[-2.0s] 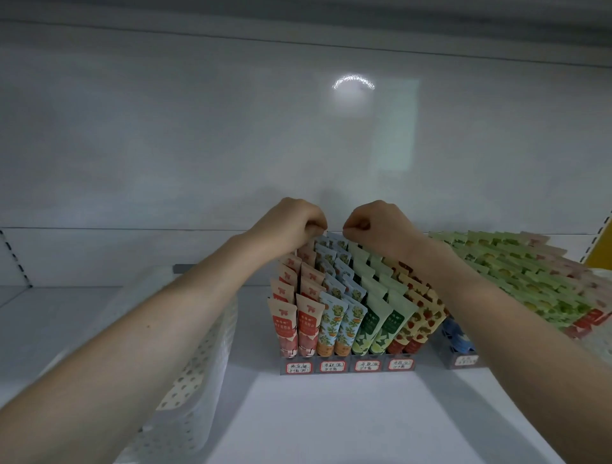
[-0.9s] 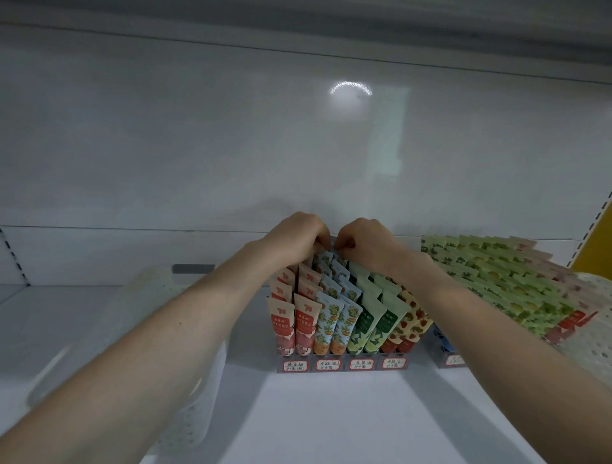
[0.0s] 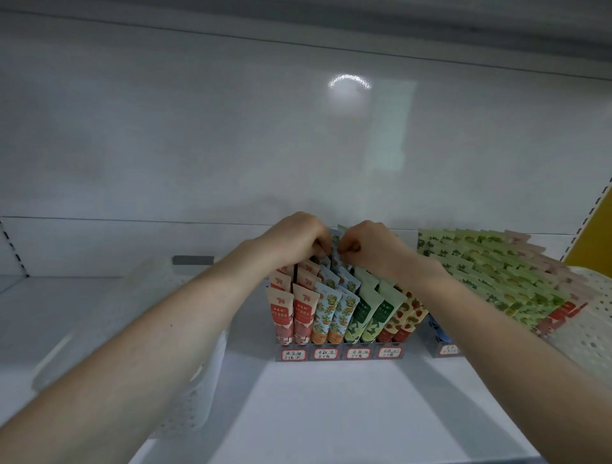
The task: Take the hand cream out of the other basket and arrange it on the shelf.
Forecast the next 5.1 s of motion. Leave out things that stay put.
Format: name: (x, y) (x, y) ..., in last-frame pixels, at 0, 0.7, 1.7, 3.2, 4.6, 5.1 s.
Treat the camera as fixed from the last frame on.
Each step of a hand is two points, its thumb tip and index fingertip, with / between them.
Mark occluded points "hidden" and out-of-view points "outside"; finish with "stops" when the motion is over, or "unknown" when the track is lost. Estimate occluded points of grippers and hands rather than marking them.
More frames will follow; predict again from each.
left hand: (321, 249)/(330, 251) (329, 265)/(335, 265) (331, 267)/(335, 266) (329, 284)/(336, 283) (326, 275)/(334, 276) (258, 326)/(263, 334)
right hand: (347, 250)/(337, 254) (346, 265)/(345, 269) (357, 261)/(351, 264) (348, 286)/(342, 286) (348, 282)/(345, 284) (328, 321)/(323, 321)

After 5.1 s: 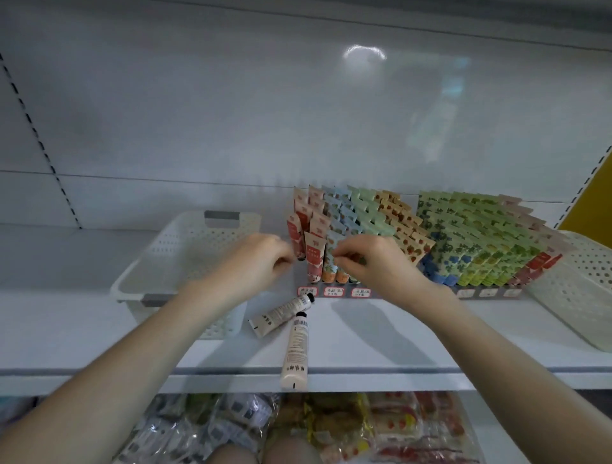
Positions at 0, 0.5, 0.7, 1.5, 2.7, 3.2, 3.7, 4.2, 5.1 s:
pink hand cream tube: (281, 315) (293, 308) (292, 307) (276, 252) (295, 249) (290, 244) hidden hidden hidden
pink hand cream tube: (296, 352) (294, 355) (291, 353) (297, 333) (295, 311) (304, 259) (294, 262) (298, 260) (299, 259)
left hand: (281, 259)/(284, 266) (275, 318)/(279, 314) (276, 314)/(275, 310) (263, 232)/(266, 232) (297, 228)/(299, 226) (279, 218)/(282, 216) (289, 244)/(295, 241) (293, 244)/(293, 238) (294, 237)/(294, 227)
right hand: (336, 254)/(332, 255) (291, 387)/(290, 357) (292, 398)/(293, 355) (295, 340)/(295, 338) (299, 307)/(296, 306) (311, 246)/(309, 248) (298, 239)/(293, 238) (313, 231)/(316, 231) (319, 232)/(315, 226)

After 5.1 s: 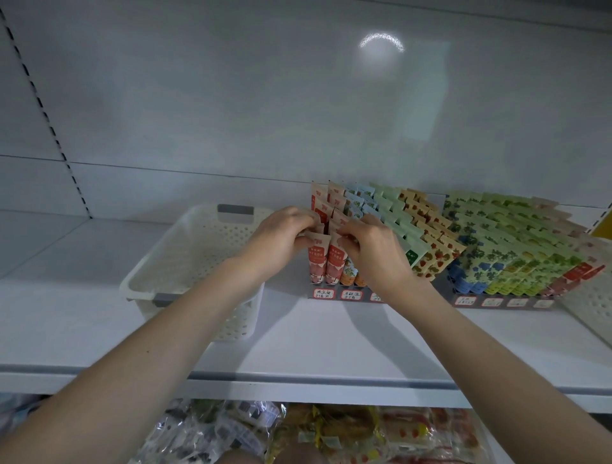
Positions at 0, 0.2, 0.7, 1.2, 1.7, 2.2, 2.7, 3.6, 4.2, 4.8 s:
left hand: (313, 235)/(314, 224) (310, 235)/(312, 224) (306, 227)/(308, 224) (307, 230)/(309, 232) (312, 232)/(314, 233) (319, 236)/(323, 233) (318, 237)/(320, 232) (298, 221)/(303, 215) (307, 219)/(317, 221) (302, 219)/(315, 212)
right hand: (341, 231)/(337, 225) (343, 231)/(339, 230) (347, 229)/(342, 229) (347, 228)/(344, 233) (341, 228)/(334, 220) (344, 227)/(336, 229) (339, 229)/(340, 234) (350, 216)/(354, 229) (346, 221)/(348, 237) (347, 220)/(352, 234)

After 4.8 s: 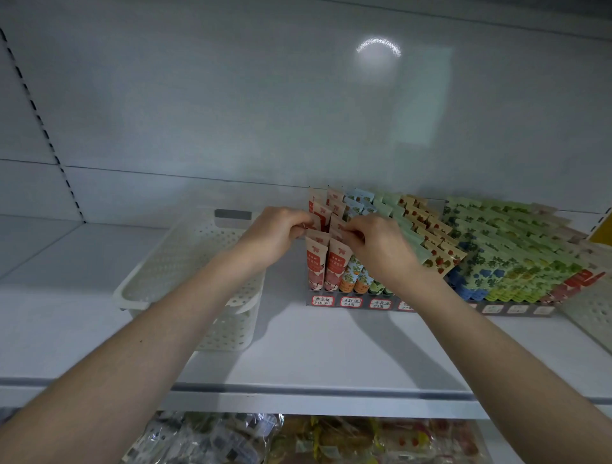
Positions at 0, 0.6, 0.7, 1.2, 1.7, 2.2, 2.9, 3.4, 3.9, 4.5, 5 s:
pink hand cream tube: (338, 232) (277, 370) stops
left hand: (301, 226)/(314, 218) (311, 208)/(316, 209) (312, 208)/(318, 208) (310, 210)/(315, 211) (305, 209)/(308, 208) (314, 212)/(319, 214) (314, 212)/(320, 216) (313, 212)/(321, 215) (312, 211)/(320, 215) (314, 214)/(317, 214) (316, 207)/(317, 209)
right hand: (347, 226)/(351, 240) (354, 213)/(341, 217) (354, 214)/(340, 217) (356, 216)/(343, 220) (352, 215)/(345, 224) (358, 213)/(345, 215) (356, 205)/(344, 207) (354, 206)/(345, 213) (348, 204)/(336, 206) (344, 208)/(338, 210) (347, 209)/(336, 212)

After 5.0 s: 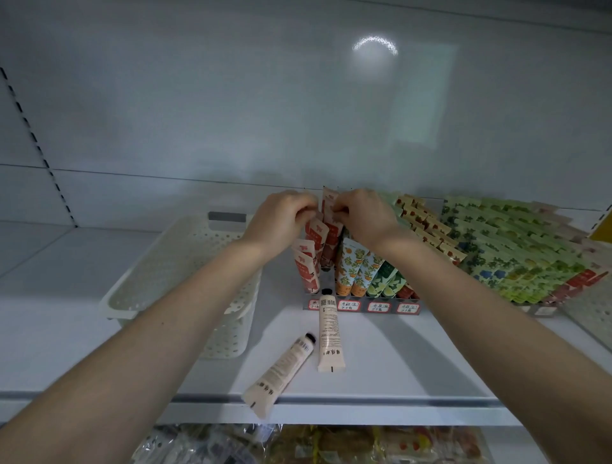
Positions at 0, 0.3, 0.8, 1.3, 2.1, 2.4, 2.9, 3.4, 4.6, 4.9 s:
pink hand cream tube: (330, 332) (330, 332) (330, 332) (327, 330) (335, 327) (333, 329) (339, 248) (333, 248) stops
pink hand cream tube: (280, 374) (280, 374) (280, 374) (280, 374) (280, 374) (280, 374) (280, 374) (280, 374) (280, 374) (261, 390)
left hand: (311, 209)/(313, 211) (324, 209)/(329, 215) (330, 208)/(337, 206) (328, 209)/(329, 212) (327, 208)/(327, 215) (325, 210)/(323, 219) (326, 209)/(326, 214) stops
right hand: (343, 210)/(333, 213) (337, 207)/(337, 207) (350, 256)/(345, 257) (306, 364)/(324, 317) (346, 339)/(339, 323) (344, 356)/(334, 339) (356, 238)/(353, 241) (345, 222)/(350, 230) (287, 330)/(289, 331) (224, 431)/(259, 401)

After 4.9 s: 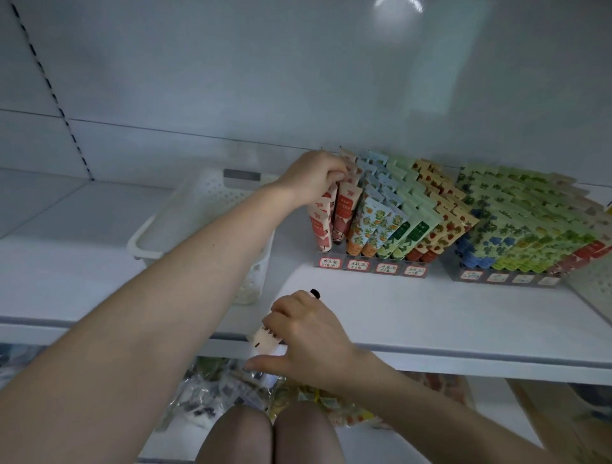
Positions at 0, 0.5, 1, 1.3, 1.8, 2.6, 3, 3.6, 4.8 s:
pink hand cream tube: (274, 331) (312, 273) (347, 222) stops
left hand: (340, 170)/(345, 173) (339, 169)/(346, 171) (340, 170)/(349, 169) (339, 171)/(345, 174) (339, 171)/(339, 178) (334, 169)/(342, 171) (316, 150)/(321, 151) (305, 202)/(307, 197) (305, 198)/(315, 195)
right hand: (242, 360)/(272, 341) (309, 266)/(320, 282) (361, 194)/(364, 209) (357, 196)/(362, 212) (351, 195)/(359, 197) (345, 180)/(346, 191) (349, 177)/(351, 189) (332, 164)/(327, 166) (329, 150)/(329, 153)

